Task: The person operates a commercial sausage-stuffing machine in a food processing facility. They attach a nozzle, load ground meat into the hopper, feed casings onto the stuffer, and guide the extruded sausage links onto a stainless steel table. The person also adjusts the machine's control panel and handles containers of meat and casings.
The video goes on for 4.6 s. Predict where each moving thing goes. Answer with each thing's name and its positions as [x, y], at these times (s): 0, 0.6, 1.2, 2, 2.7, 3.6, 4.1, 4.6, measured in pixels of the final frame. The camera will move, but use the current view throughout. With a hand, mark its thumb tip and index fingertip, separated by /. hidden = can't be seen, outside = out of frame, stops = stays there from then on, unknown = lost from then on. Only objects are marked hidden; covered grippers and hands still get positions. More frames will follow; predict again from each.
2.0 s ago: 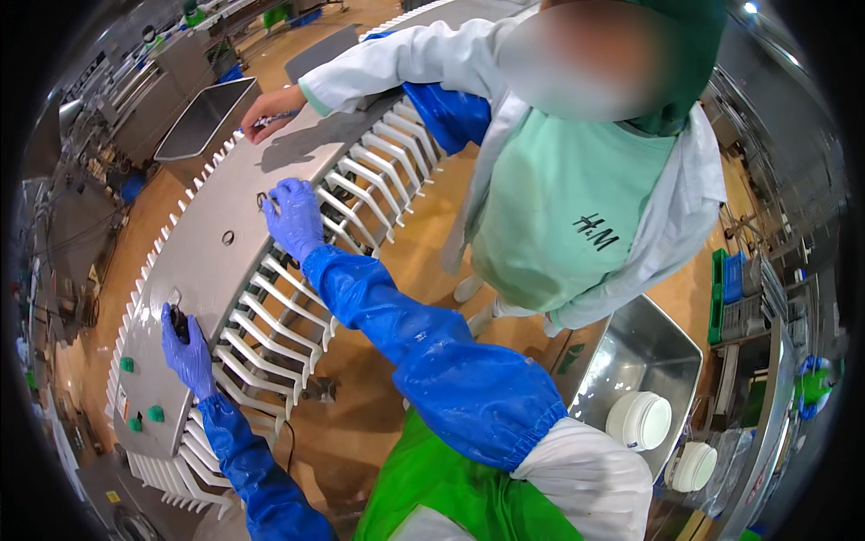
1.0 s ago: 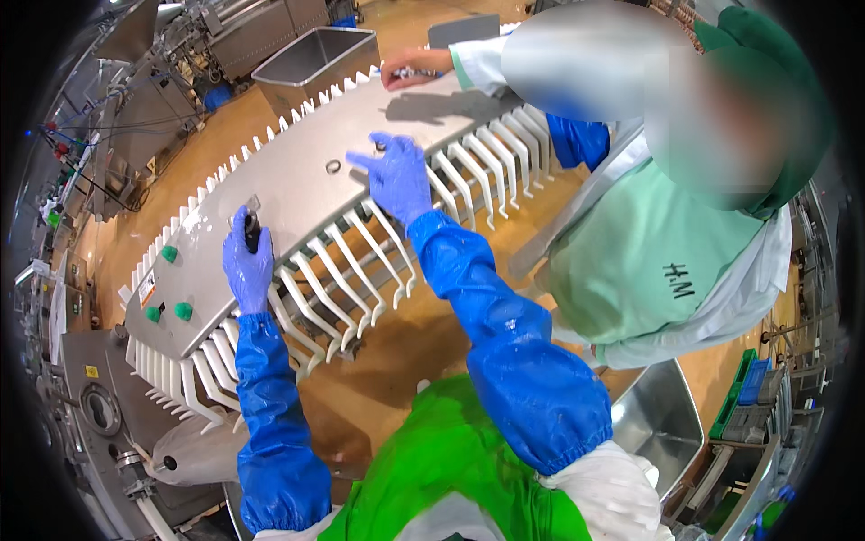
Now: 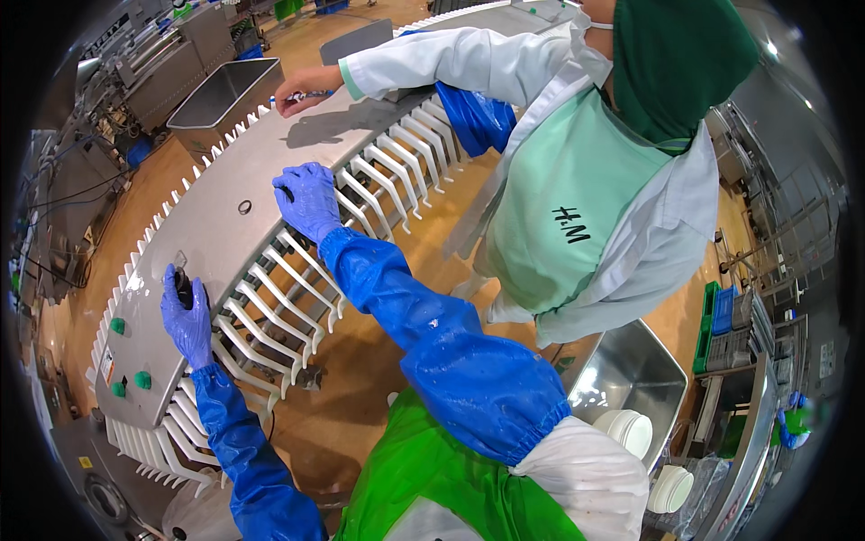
black cylindrical nozzle coupling: [182, 288] [175, 289] [175, 289] [177, 285] [174, 288] [202, 304] stops
left hand: [194, 283]/[171, 264] [190, 278]/[173, 271] [189, 277]/[173, 272] [190, 274]/[175, 269] [190, 276]/[171, 270] [459, 243]/[439, 212] [484, 253]/[464, 219] [486, 254]/[470, 225]
right hand: [278, 190]/[277, 184] [281, 197]/[286, 172] [276, 200]/[283, 178] [256, 146]/[270, 115] [295, 222]/[303, 178] [513, 370]/[530, 356] [521, 426]/[524, 425] [530, 425]/[531, 428]

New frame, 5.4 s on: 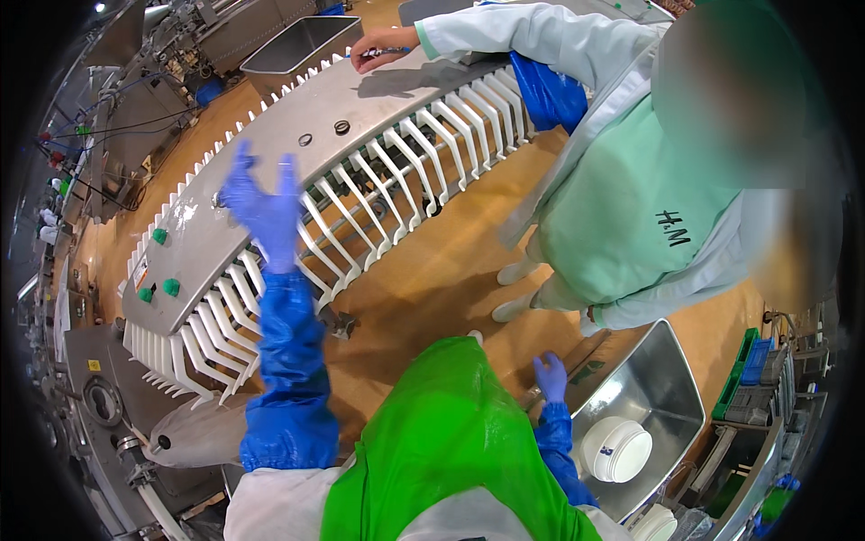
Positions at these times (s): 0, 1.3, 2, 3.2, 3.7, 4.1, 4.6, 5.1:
thick metal bushing: [342, 127] [324, 106] [242, 180] [232, 185] [238, 180] [239, 178] stops
left hand: [297, 154]/[256, 138] [213, 195]/[223, 196] [238, 188]/[266, 170] stops
right hand: [535, 362]/[543, 358] [338, 106]/[331, 102] [260, 189]/[245, 166] [251, 175]/[243, 167] [258, 184]/[245, 165] [256, 181]/[246, 161] [256, 157]/[254, 155] [254, 161]/[257, 167]

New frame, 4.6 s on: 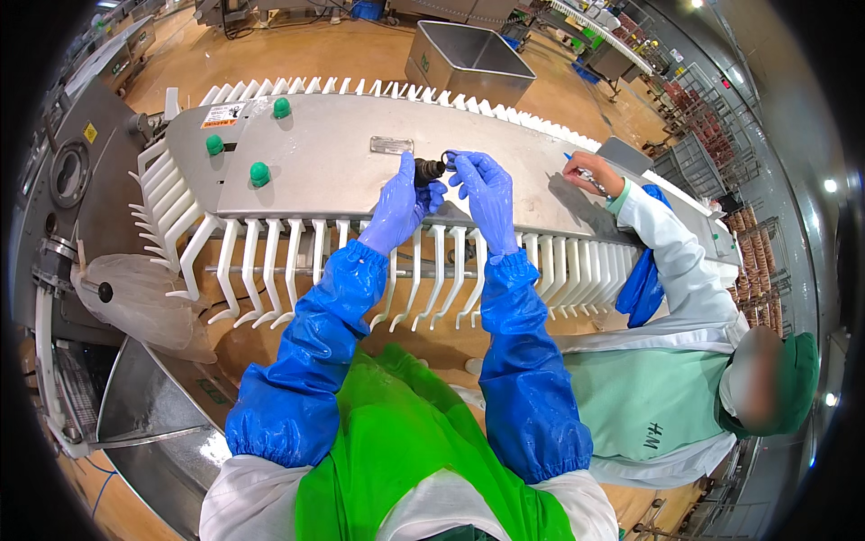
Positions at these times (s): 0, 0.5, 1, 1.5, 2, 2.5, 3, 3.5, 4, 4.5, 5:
black cylindrical nozzle coupling: [426, 170] [426, 172] [426, 172] [426, 172] [425, 170] [427, 174] [419, 172] [395, 161] [384, 164] [381, 165] [365, 167]
thick metal bushing: [449, 161] [443, 166] [446, 170] [445, 168] [478, 181] [453, 170] [439, 161] [425, 164] [533, 202] [517, 201] hidden
left hand: [404, 152]/[440, 169] [404, 152]/[441, 170] [405, 154]/[441, 170] [405, 153]/[441, 169] [403, 153]/[437, 167] [411, 155]/[439, 174] [402, 155]/[433, 171] [386, 146]/[413, 151] [377, 152]/[402, 156] [375, 155]/[402, 157] [372, 170]/[384, 158]
right hand: [460, 160]/[453, 153] [453, 161]/[444, 163] [448, 164]/[443, 157] [443, 176]/[447, 156] [473, 186]/[482, 168] [451, 183]/[454, 162] [445, 174]/[445, 152] [414, 184]/[427, 151] [528, 192]/[544, 184] [515, 194]/[527, 188] [509, 189]/[520, 182]

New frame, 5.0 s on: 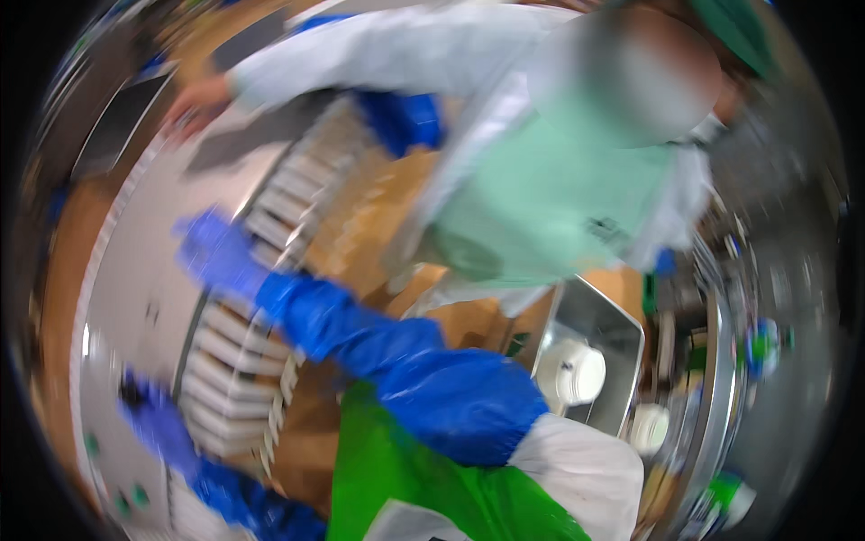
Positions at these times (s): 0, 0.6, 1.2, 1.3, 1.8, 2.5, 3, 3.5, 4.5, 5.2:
black cylindrical nozzle coupling: [132, 395] [134, 379] [140, 361] [141, 360] [139, 357] [139, 354] [139, 356] [144, 351] [139, 361] [190, 417]
thin dark ring: [151, 314] [153, 317] [155, 321] [157, 316] [116, 349] [119, 367] [124, 379] [122, 401] hidden hidden
left hand: [136, 391]/[128, 367] [122, 384]/[130, 356] [123, 377]/[140, 347] [124, 375]/[141, 346] [123, 372]/[141, 344] [123, 369]/[142, 341] [122, 372]/[142, 341] [128, 369]/[144, 338] [121, 375]/[139, 347] [164, 405]/[193, 385]
right hand: [184, 246]/[181, 228] [159, 310]/[160, 299] [169, 312]/[163, 294] [171, 309]/[164, 291] [124, 335]/[121, 321] [127, 345]/[122, 331] [142, 368]/[128, 344] [152, 391]/[117, 366] [146, 383]/[124, 372] [361, 399]/[363, 391]

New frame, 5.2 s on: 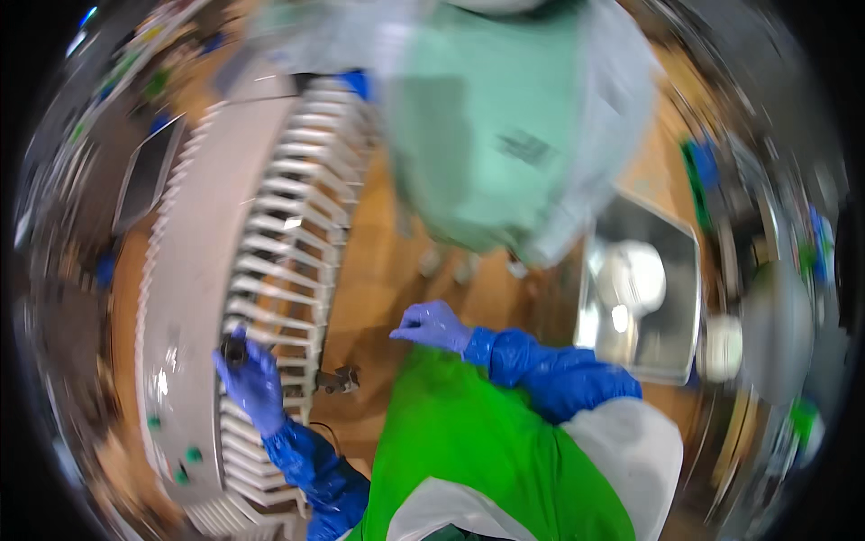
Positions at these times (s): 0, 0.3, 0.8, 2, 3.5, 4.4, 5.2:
black cylindrical nozzle coupling: [235, 353] [419, 348] [572, 351] [624, 355] [740, 450] [751, 472] [759, 490]
left hand: [213, 346]/[237, 323] [402, 329]/[435, 336] [563, 334]/[581, 348] [617, 353]/[626, 347] [745, 442]/[740, 452] [755, 468]/[749, 472] [763, 485]/[758, 490]
right hand: [394, 323]/[397, 316] [556, 338]/[557, 341] [617, 334]/[623, 333] [646, 353]/[633, 338] [739, 463]/[748, 455] [751, 473]/[751, 474] [734, 505]/[730, 510]

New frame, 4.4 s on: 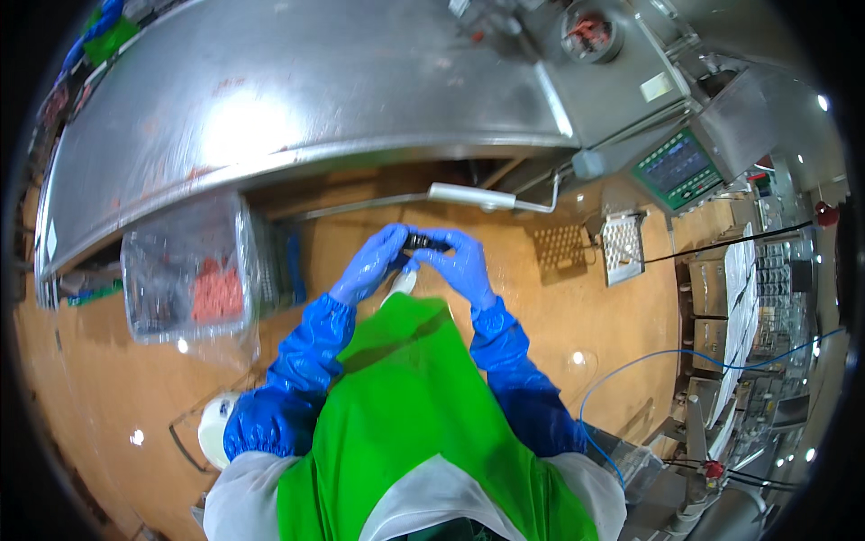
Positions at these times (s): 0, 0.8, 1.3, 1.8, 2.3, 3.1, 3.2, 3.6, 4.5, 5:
black cylindrical nozzle coupling: [414, 242] [492, 51] [561, 5] [563, 7] [566, 5] [567, 5] [566, 4] [567, 8] [569, 10] [580, 20]
left hand: [402, 230]/[416, 235] [480, 44]/[490, 48] [555, 4]/[554, 7] [573, 9]/[566, 7] [575, 7]/[565, 5] [575, 9]/[565, 1] [575, 9]/[565, 2] [571, 8]/[566, 6] [567, 4]/[562, 5] [576, 24]/[572, 17]
right hand: [418, 254]/[421, 233] [515, 124]/[525, 123] [515, 141]/[521, 142] [517, 144]/[520, 144] [517, 147]/[520, 145] [517, 148]/[519, 147] [517, 150]/[518, 149] [517, 150]/[519, 150] [519, 145]/[517, 147] [522, 153]/[521, 160]

